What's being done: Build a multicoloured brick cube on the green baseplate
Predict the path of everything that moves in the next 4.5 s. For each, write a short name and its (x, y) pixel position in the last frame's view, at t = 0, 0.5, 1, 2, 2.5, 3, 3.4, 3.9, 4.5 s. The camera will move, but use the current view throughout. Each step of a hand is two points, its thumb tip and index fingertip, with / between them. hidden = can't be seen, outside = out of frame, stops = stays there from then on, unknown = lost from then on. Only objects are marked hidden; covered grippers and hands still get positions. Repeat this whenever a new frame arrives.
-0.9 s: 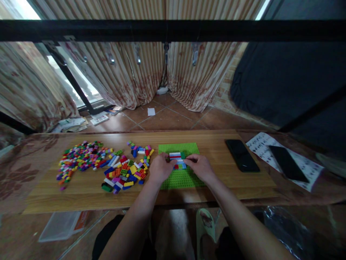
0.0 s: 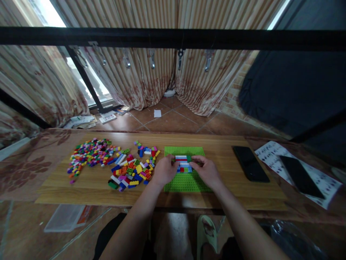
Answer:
long white brick: (121, 158) (121, 158) (121, 158) (121, 158) (140, 159) (161, 160) (181, 160) (187, 164) (185, 167)
left hand: (178, 162)/(176, 160) (169, 163)/(172, 158) (172, 165)/(172, 161) (117, 167)/(120, 164) (124, 159)/(124, 160) (125, 151)/(127, 151) (178, 163)/(179, 163) (173, 163)/(177, 163) (178, 165)/(174, 159)
right hand: (191, 162)/(190, 159) (195, 158)/(193, 154) (189, 164)/(188, 160) (192, 160)/(190, 160) (193, 159)/(191, 158) (196, 157)/(193, 157) (187, 162)/(183, 159) (193, 165)/(190, 166) (191, 169)/(189, 169)

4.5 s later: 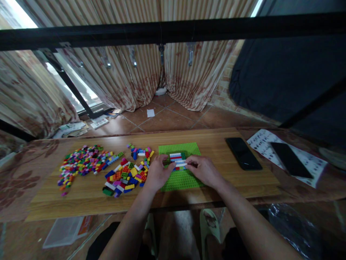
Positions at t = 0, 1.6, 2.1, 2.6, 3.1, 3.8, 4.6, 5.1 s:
right hand: (186, 166)/(185, 166) (185, 162)/(186, 163) (187, 161)/(188, 162) (187, 160)/(188, 162) (188, 159)/(189, 159) (185, 162)/(187, 163) (184, 163)/(185, 164) (178, 164)/(178, 166)

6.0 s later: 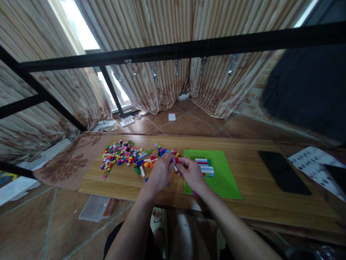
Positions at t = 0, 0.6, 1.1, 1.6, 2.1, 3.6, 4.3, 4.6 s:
long red brick: (178, 162) (185, 164) (186, 161) (194, 156) (203, 158) (210, 171) stops
magenta brick: (195, 194) (195, 194) (195, 194) (195, 194) (195, 194) hidden (166, 168) hidden
short white brick: (176, 168) (180, 168) (182, 166) (187, 160) (171, 159) (167, 161) hidden hidden
left hand: (173, 162)/(178, 161) (175, 158)/(178, 156) (165, 161)/(168, 159) (192, 166)/(192, 169) (173, 163)/(170, 168) (197, 200)/(198, 196) (169, 169)/(167, 171) (164, 164)/(165, 162)
right hand: (176, 164)/(173, 163) (179, 164)/(179, 164) (182, 164)/(182, 164) (188, 160)/(188, 162) (199, 162)/(200, 165) (209, 173)/(207, 175) (210, 172)/(208, 173) (210, 172)/(209, 173)

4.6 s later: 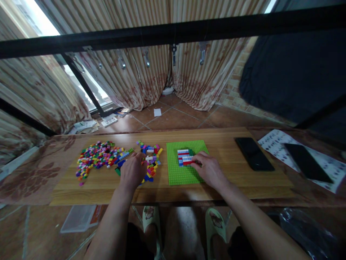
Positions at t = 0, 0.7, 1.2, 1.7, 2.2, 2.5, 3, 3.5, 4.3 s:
left hand: (147, 162)/(148, 160) (183, 162)/(180, 154) (183, 161)/(178, 155) (183, 161)/(178, 156) (175, 157)/(177, 152) (178, 163)/(185, 157) (168, 160)/(173, 154) (134, 162)/(141, 158) (139, 174)/(136, 174)
right hand: (192, 163)/(191, 164) (193, 164)/(193, 164) (193, 159)/(192, 155) (192, 160)/(192, 157) (198, 151)/(194, 149) (198, 154)/(194, 152) (189, 169)/(188, 151) (190, 169)/(186, 154) (189, 171)/(185, 156)

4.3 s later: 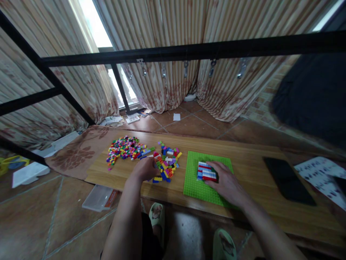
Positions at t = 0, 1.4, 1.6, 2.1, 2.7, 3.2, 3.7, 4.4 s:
left hand: (158, 171)/(155, 170) (196, 177)/(200, 170) (196, 177)/(199, 170) (197, 177)/(197, 162) (198, 169)/(195, 161) (201, 170)/(196, 163) (200, 170)/(197, 165) (201, 167)/(200, 172)
right hand: (207, 180)/(205, 163) (209, 181)/(204, 162) (209, 180)/(205, 162) (209, 180)/(204, 162) (215, 180)/(218, 156) (213, 181)/(210, 160) stops

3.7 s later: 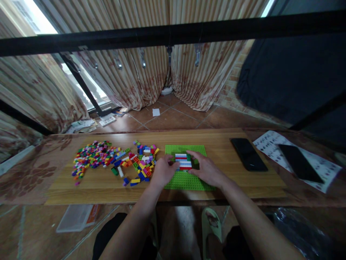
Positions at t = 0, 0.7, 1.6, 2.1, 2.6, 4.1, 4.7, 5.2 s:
long white brick: (121, 171) (121, 171) (121, 171) (121, 171) (121, 171) (119, 172) (141, 162) (161, 163)
left hand: (178, 163)/(175, 159) (177, 160)/(178, 165) (151, 148)/(152, 150) (132, 147)/(133, 146) (121, 153)/(123, 150) (123, 176)/(120, 169) (146, 169)/(143, 163) (165, 170)/(164, 164)
right hand: (190, 171)/(185, 152) (189, 172)/(185, 152) (185, 176)/(179, 156) (189, 164)/(190, 145) (184, 174)/(182, 153) (184, 163)/(185, 148) (197, 148)/(195, 145) (192, 153)/(190, 151)

